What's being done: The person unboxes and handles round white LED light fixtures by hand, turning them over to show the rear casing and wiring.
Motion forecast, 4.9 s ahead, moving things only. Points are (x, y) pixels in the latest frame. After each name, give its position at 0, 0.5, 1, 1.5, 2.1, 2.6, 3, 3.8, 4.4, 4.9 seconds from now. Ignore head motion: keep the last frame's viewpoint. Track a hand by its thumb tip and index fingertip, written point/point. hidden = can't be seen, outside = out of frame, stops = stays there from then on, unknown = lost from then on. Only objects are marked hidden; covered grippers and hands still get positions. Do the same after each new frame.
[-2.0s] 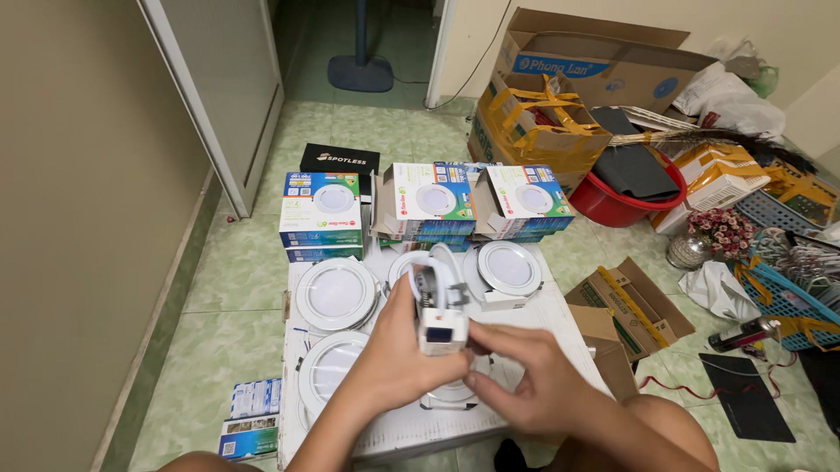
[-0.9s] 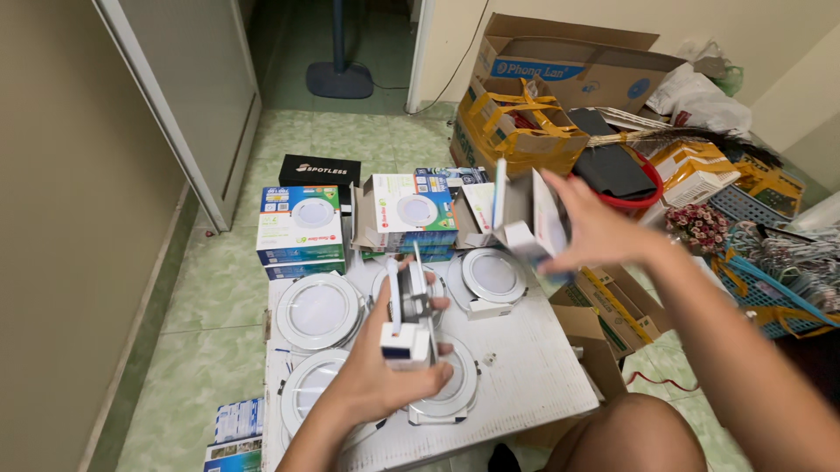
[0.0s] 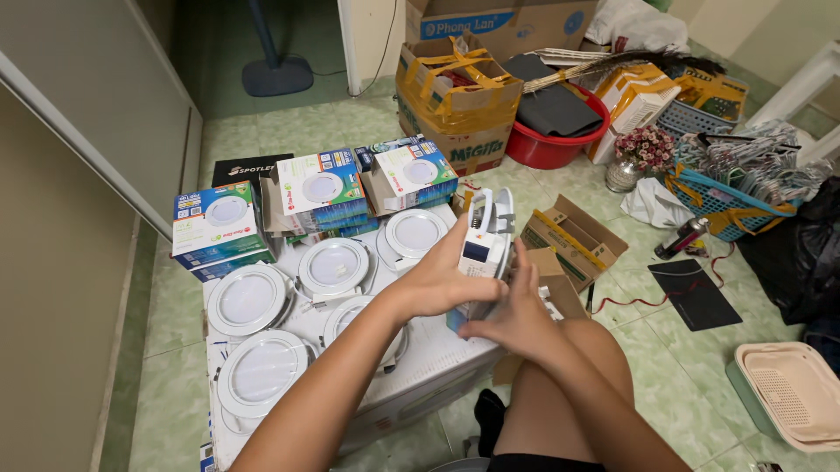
round white LED downlight with driver: (487, 239) (499, 254) (533, 273) (532, 276) (527, 275) (523, 261) (517, 271) (504, 280) (497, 291) (513, 295)
white, blue and green LED light box: (470, 312) (478, 325) (478, 325) (478, 325) (478, 325) (503, 282) (497, 297) (501, 302) (499, 313) (509, 313)
left hand: (501, 297)/(497, 241) (507, 313)/(508, 250) (522, 316)/(523, 277) (524, 333)/(514, 268) (521, 322)/(493, 244) (505, 302)/(491, 255) (488, 314)/(481, 265) (465, 313)/(464, 282) (472, 318)/(473, 287) (482, 319)/(479, 294)
right hand: (457, 335)/(521, 240) (524, 260)/(519, 218) (522, 295)/(517, 249) (536, 279)/(504, 265) (538, 275)/(500, 269) (540, 275)/(513, 251) (527, 287)/(505, 264) (520, 301)/(512, 278) (519, 304)/(508, 276) (529, 300)/(518, 282)

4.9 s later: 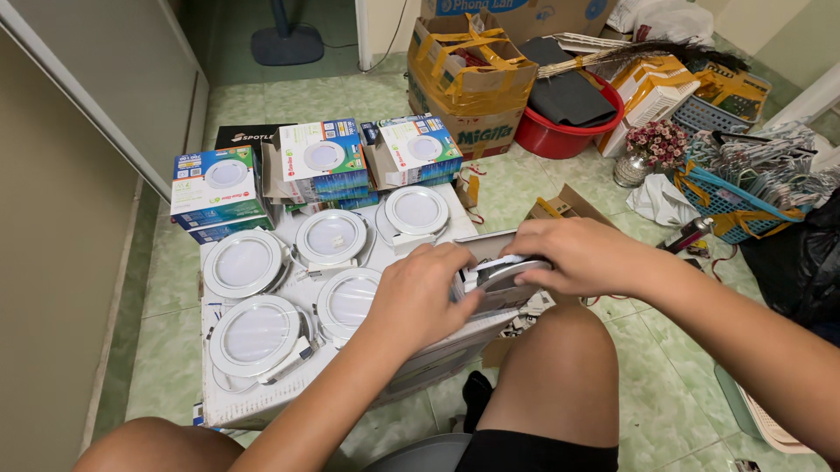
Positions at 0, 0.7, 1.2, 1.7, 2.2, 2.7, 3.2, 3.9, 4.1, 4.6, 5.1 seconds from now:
round white LED downlight with driver: (504, 274) (497, 278) (496, 283) (492, 285) (494, 281) (496, 278) (491, 278) (483, 278) (470, 280) hidden hidden
white, blue and green LED light box: (499, 291) (499, 291) (500, 291) (501, 288) (492, 288) (503, 280) (531, 272) (483, 285) (473, 288) stops
tiny white plastic piece: hidden hidden hidden hidden (410, 278) (418, 247) hidden hidden hidden hidden hidden
left hand: (471, 295)/(470, 270) (472, 290)/(464, 287) (465, 285)/(465, 288) (487, 313)/(475, 285) (403, 277)/(406, 274) (416, 258)/(419, 242) (499, 259)/(507, 270) (454, 276)/(437, 248) (438, 276)/(432, 240) (442, 281)/(452, 265) (442, 289)/(456, 272)
right hand: (519, 280)/(511, 262) (509, 279)/(504, 273) (522, 282)/(515, 283) (514, 280)/(507, 282) (517, 268)/(510, 267) (546, 256)/(543, 242) (548, 256)/(531, 240) (524, 273)/(520, 246) (512, 276)/(530, 255) (511, 276)/(503, 265) (510, 282)/(505, 276)

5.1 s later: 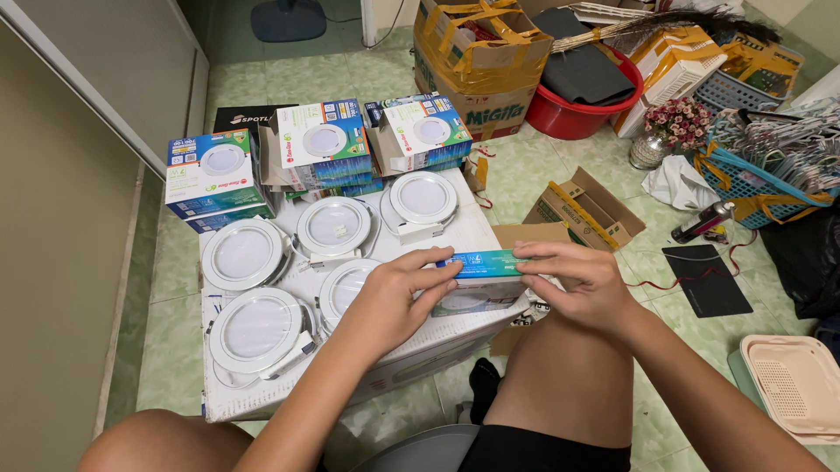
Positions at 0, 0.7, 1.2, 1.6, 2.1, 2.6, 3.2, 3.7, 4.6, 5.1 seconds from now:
white, blue and green LED light box: (483, 281) (487, 282) (488, 277) (309, 187) (192, 150) (205, 154) stops
round white LED downlight with driver: (356, 296) (356, 296) (356, 296) (356, 296) (356, 296) (356, 296) (356, 296) (356, 296) (368, 298) (392, 255)
left hand: (448, 284)/(464, 266) (447, 294)/(468, 272) (452, 299)/(450, 254) (261, 210)/(249, 193) (154, 156)/(141, 155) (153, 167)/(148, 162) (142, 170)/(120, 160) (221, 196)/(224, 190) (335, 292)/(322, 299) (347, 240)/(355, 257)
right hand: (521, 276)/(517, 270) (519, 282)/(508, 272) (516, 295)/(504, 251) (350, 215)/(332, 192) (210, 186)/(189, 160) (230, 182)/(211, 173) (207, 168)/(201, 131) (364, 250)/(373, 224) (388, 294)/(396, 287) (425, 255)/(422, 247)

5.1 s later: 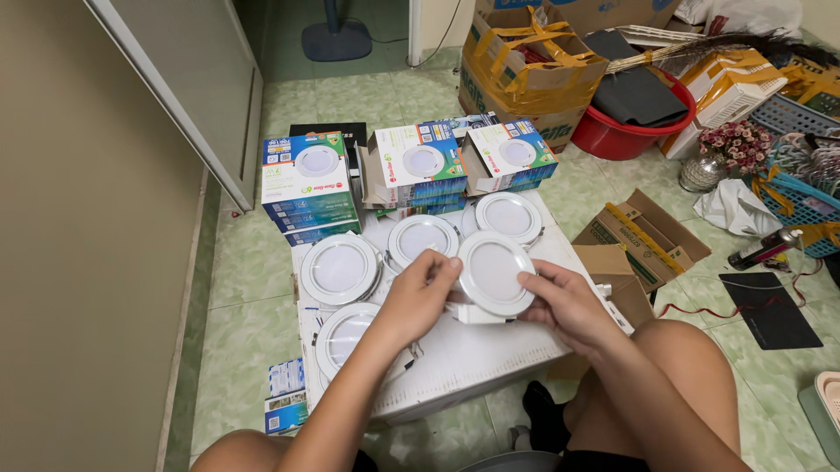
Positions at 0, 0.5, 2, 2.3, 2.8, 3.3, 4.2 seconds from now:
round white LED downlight with driver: (495, 275) (504, 254) (448, 237) (434, 219) (460, 234) (470, 233) (472, 229)
left hand: (459, 260)/(458, 275) (539, 320)/(476, 215) (435, 243)/(418, 212) (416, 223)/(400, 196) (443, 241)/(426, 208) (460, 228)/(437, 212) (444, 236)/(421, 191)
right hand: (521, 275)/(512, 267) (518, 255)/(492, 244) (487, 256)/(473, 225) (481, 256)/(463, 235) (498, 221)/(488, 201) (493, 248)/(492, 197) (504, 235)/(496, 205)

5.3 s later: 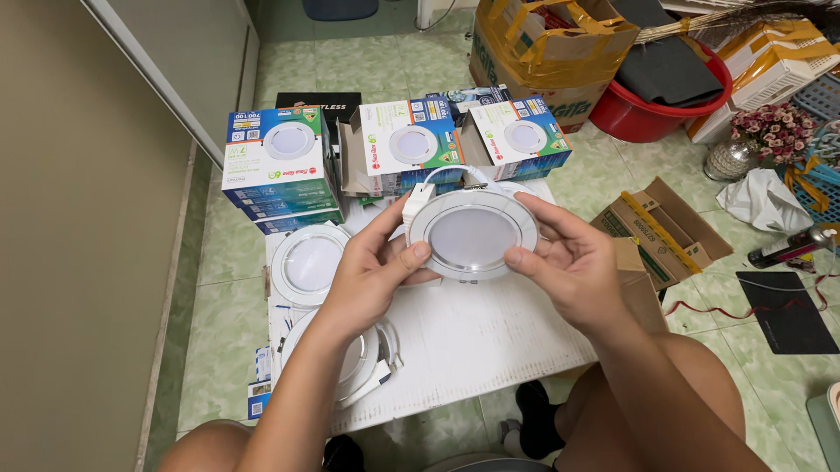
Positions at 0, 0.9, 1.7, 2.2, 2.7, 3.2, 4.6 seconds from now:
round white LED downlight with driver: (471, 235) (487, 229) (484, 229) (464, 226) (453, 226) (453, 221) (458, 235)
left hand: (426, 246)/(415, 194) (443, 254)/(423, 189) (460, 257)/(441, 194) (420, 224)/(409, 192) (417, 215)/(401, 197) (405, 221)/(401, 202) (421, 246)/(401, 207)
right hand: (510, 255)/(523, 195) (522, 240)/(535, 189) (501, 241)/(478, 211) (497, 240)/(471, 221) (507, 236)/(481, 227) (496, 253)/(493, 210) (498, 272)/(522, 218)

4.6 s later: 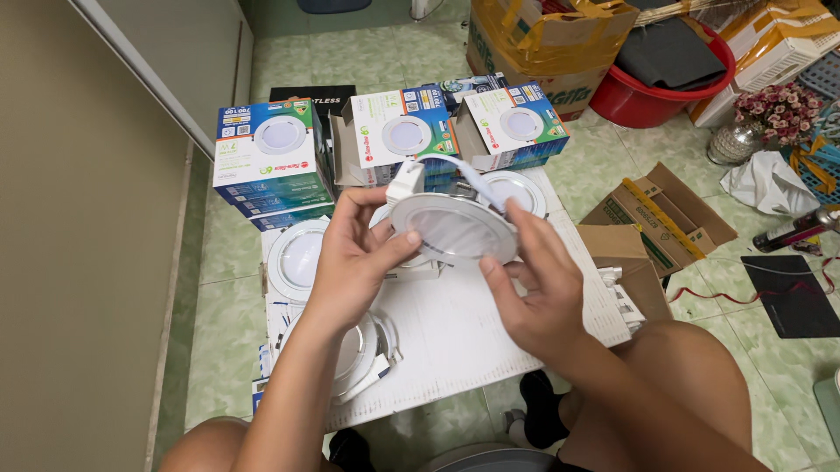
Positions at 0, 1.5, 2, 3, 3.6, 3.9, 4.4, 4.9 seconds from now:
round white LED downlight with driver: (450, 224) (465, 234) (457, 226) (453, 249) (465, 290) (472, 318) (475, 321) (470, 312)
left hand: (414, 236)/(393, 197) (425, 232)/(420, 193) (425, 232)/(395, 182) (471, 289)/(415, 194) (467, 335)/(452, 228) (469, 354)/(473, 248) (473, 357)/(472, 252) (471, 352)/(462, 249)
right hand: (491, 260)/(514, 204) (517, 243)/(525, 216) (514, 227)/(514, 183) (501, 243)/(502, 214) (527, 235)/(512, 216) (536, 227)/(521, 206) (506, 237)/(498, 211) (494, 270)/(481, 217)

